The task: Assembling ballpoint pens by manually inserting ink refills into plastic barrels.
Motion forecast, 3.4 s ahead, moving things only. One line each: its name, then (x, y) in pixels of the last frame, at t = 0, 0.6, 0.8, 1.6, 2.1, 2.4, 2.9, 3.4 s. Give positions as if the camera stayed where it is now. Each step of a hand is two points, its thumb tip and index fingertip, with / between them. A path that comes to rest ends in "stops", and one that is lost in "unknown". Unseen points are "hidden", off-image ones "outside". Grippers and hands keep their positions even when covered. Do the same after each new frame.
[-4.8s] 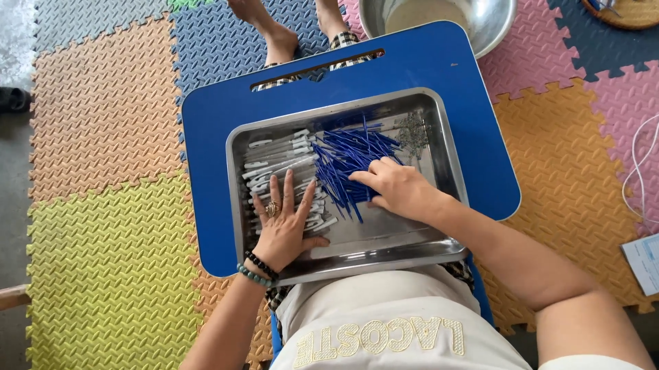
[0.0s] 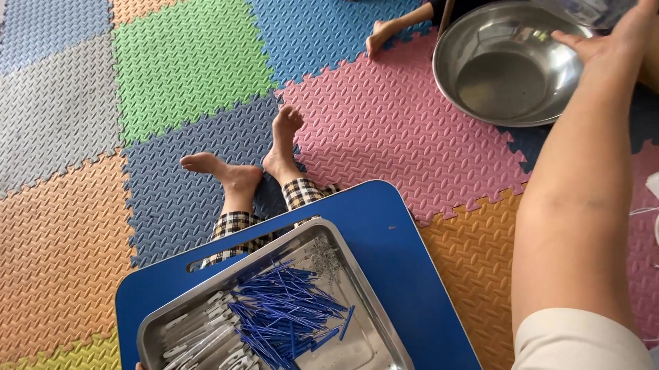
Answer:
clear plastic container: (595, 12) (461, 84) (431, 110) (205, 313) (235, 321) (261, 331) (461, 177) (462, 217)
pile of blue and white pens: (597, 8) (463, 76) (433, 104) (231, 295) (252, 337) (265, 349) stops
right hand: outside (516, 112)/(497, 95) unknown

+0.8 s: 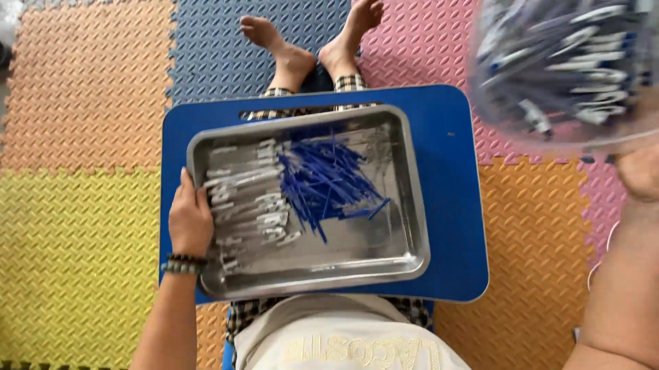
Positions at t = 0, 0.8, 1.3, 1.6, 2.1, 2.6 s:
rectangular steel tray: (307, 201) (347, 196) stops
clear plastic container: outside (387, 144) (405, 162) (432, 175) outside (614, 221)
pile of blue and white pens: outside (401, 147) (398, 194) (404, 208) stops
left hand: (201, 188)/(184, 168) (295, 191)/(306, 167) (325, 199)/(341, 175) (351, 230)/(354, 202) (351, 245)/(354, 216) (356, 251)/(361, 241)

